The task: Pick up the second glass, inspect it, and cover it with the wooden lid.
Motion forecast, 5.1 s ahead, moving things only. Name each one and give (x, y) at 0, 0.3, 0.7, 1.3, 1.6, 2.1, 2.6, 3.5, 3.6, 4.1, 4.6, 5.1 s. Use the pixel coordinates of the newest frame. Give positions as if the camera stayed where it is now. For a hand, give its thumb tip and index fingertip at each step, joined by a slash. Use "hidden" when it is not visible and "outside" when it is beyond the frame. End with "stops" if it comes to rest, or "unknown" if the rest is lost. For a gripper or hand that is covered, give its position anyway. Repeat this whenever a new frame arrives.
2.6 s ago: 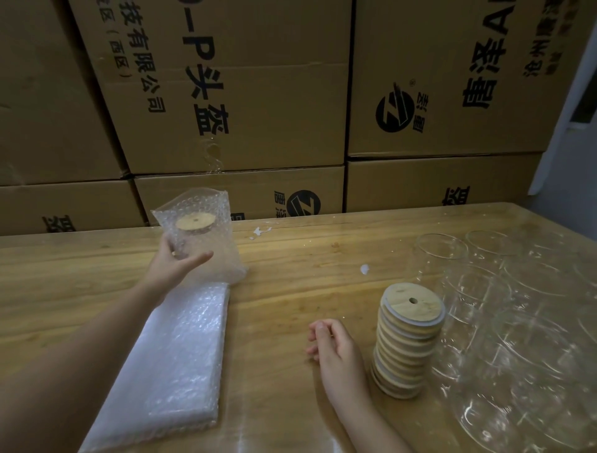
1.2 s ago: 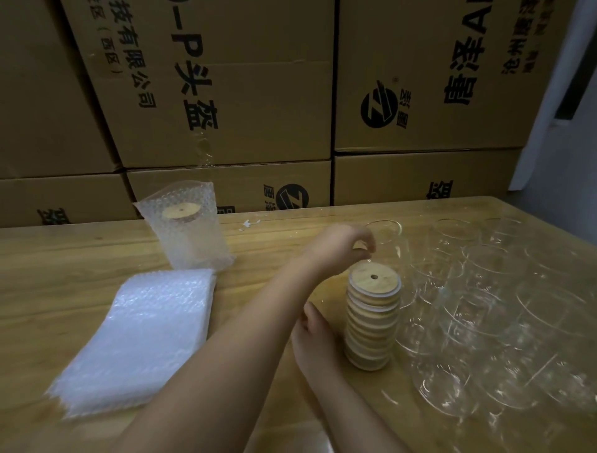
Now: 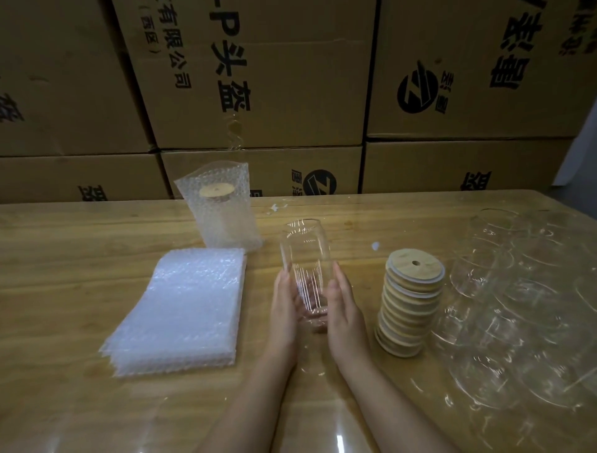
clear drinking glass: (309, 271) (292, 272) (315, 284) (301, 281) (302, 281) (297, 282) (281, 285) (288, 280) (273, 279) (284, 287) (281, 274) (297, 264)
left hand: (288, 269)/(303, 262) (279, 265)/(271, 249) (312, 276)/(295, 252) (280, 271)/(284, 255) (301, 276)/(291, 255) (298, 274)/(278, 248) (271, 257)/(264, 245) (276, 256)/(255, 240) (260, 249)/(250, 251) (225, 249)/(246, 242) (255, 260)/(274, 258) (331, 287)/(281, 245)
right hand: (328, 280)/(330, 260) (291, 304)/(308, 263) (326, 281)/(334, 251) (290, 304)/(299, 266) (301, 296)/(298, 268) (294, 300)/(315, 262) (279, 315)/(282, 271) (309, 278)/(297, 276) (290, 298)/(300, 275) (327, 278)/(287, 306) (297, 303)/(310, 271) (328, 284)/(305, 284)

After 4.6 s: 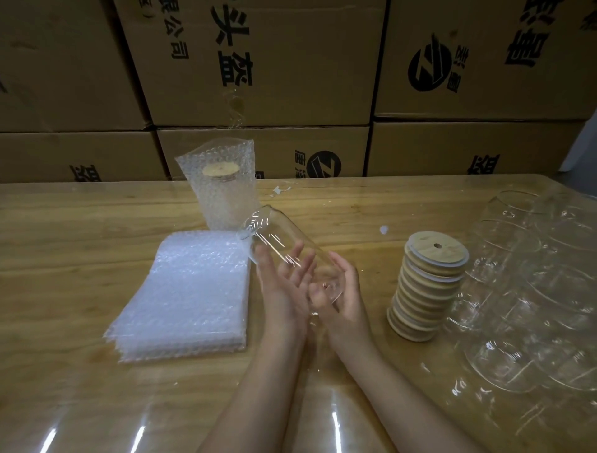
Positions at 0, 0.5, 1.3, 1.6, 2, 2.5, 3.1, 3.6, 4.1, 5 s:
clear drinking glass: (293, 257) (309, 246) (341, 267) (326, 259) (345, 267) (345, 270) (298, 250) (316, 254) (312, 264) (298, 277)
left hand: (266, 241)/(282, 241) (347, 270)/(293, 226) (360, 287)/(310, 230) (351, 277)/(291, 229) (368, 294)/(316, 234) (358, 281)/(308, 232) (296, 255)/(268, 233) (293, 256)/(312, 238) (278, 252)/(325, 250) unknown
right hand: (312, 287)/(323, 254) (339, 267)/(315, 267) (350, 255)/(318, 258) (338, 265)/(320, 260) (354, 256)/(328, 255) (343, 261)/(329, 252) (326, 269)/(332, 246) (306, 265)/(326, 217) (309, 212)/(326, 179) (281, 249)/(276, 254)

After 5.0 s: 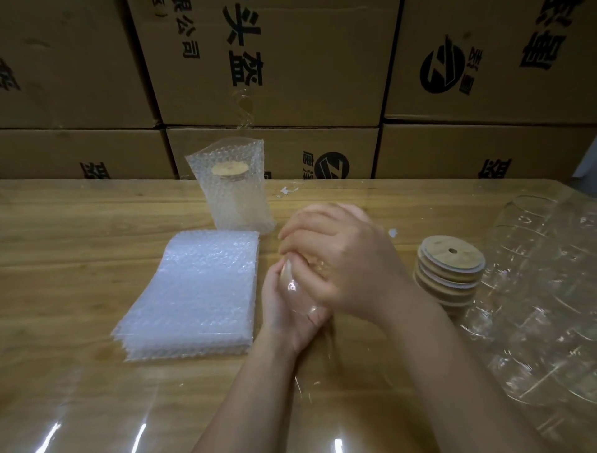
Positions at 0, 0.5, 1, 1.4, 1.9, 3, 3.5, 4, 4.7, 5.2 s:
clear drinking glass: (310, 280) (327, 265) (329, 275) (329, 267) (319, 252) (337, 258) (323, 268) (333, 258) (328, 263) (329, 265)
round wooden lid: (452, 252) (452, 252) (452, 252) (452, 252) (452, 252) (452, 252) (452, 252) (448, 253) (443, 253) (377, 191)
right hand: (292, 251)/(287, 255) (349, 214)/(329, 224) (315, 234)/(288, 238) (328, 208)/(327, 197) (316, 222)/(357, 186) (334, 200)/(339, 222) (306, 225)/(318, 245) (349, 226)/(357, 204) (411, 270)/(402, 229) (358, 197)/(358, 158)

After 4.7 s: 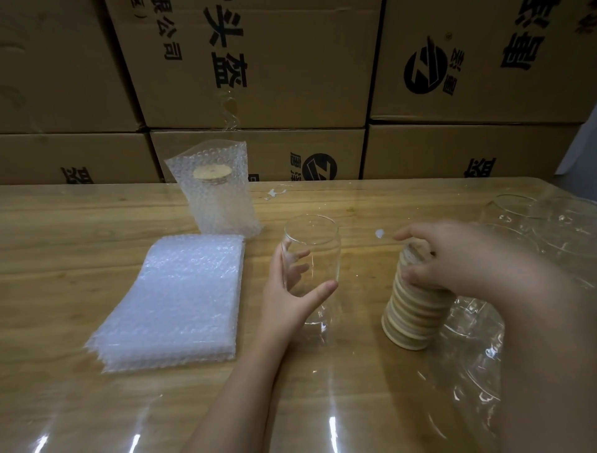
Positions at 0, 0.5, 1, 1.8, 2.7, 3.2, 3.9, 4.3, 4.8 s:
clear drinking glass: (311, 266) (307, 268) (305, 271) (296, 274) (308, 275) (305, 279) stops
round wooden lid: (424, 254) (349, 193) (309, 224) (308, 229) (312, 230) (310, 230) (313, 225) (309, 229) (309, 228)
bubble wrap bag: (179, 297) (179, 297) (179, 297) (179, 297) (179, 297) (179, 297) (179, 297) (175, 296) (189, 273)
left hand: (339, 286)/(295, 234) (340, 285)/(299, 237) (338, 283)/(298, 237) (318, 260)/(304, 242) (335, 239)/(315, 213) (286, 235)/(301, 221) (272, 250)/(288, 263) (243, 282)/(221, 267) (187, 259)/(208, 253)
right hand: (393, 271)/(384, 231) (332, 200)/(332, 160) (303, 227)/(318, 215) (303, 243)/(315, 222) (295, 271)/(327, 231) (342, 251)/(319, 238) (339, 256)/(310, 263) (340, 250)/(317, 253) (348, 245)/(322, 248)

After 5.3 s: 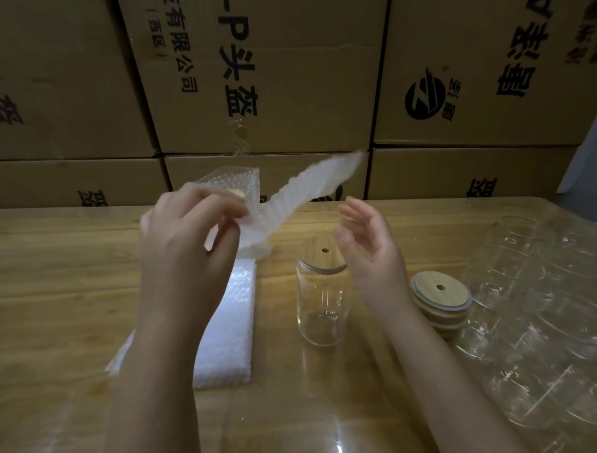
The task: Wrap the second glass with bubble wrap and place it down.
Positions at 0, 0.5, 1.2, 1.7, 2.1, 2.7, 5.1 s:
bubble wrap bag: (280, 207) (290, 210) (306, 239) (319, 231) (335, 265) (336, 279) (334, 193)
left hand: (228, 219)/(246, 220) (201, 193)/(162, 148) (273, 252)/(274, 232) (217, 242)/(238, 233) (300, 329)/(313, 307) (344, 274)/(343, 279) (405, 246)/(400, 249)
right hand: (336, 227)/(343, 199) (356, 202)/(349, 229) (370, 199)/(351, 217) (383, 197)/(365, 191) (385, 197)/(362, 200) (331, 235)/(325, 224) unknown

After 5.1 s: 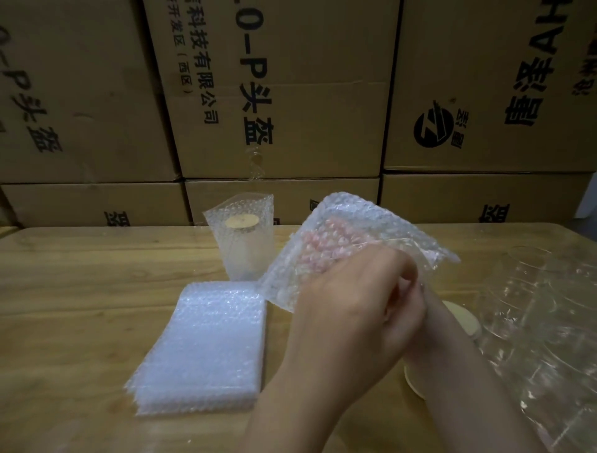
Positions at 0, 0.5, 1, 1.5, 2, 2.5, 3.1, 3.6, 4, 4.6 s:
clear drinking glass: (334, 330) (334, 330) (334, 330) (334, 330) (334, 330) (335, 329) (359, 214) (352, 251) (349, 277) (336, 316)
round wooden lid: (334, 280) (334, 280) (334, 280) (334, 280) (334, 280) (337, 285) (448, 202) (418, 214) (376, 232) (340, 271)
bubble wrap bag: (340, 243) (338, 262) (336, 280) (300, 280) (286, 281) (297, 285) (308, 296) (308, 305) (316, 308) (329, 322)

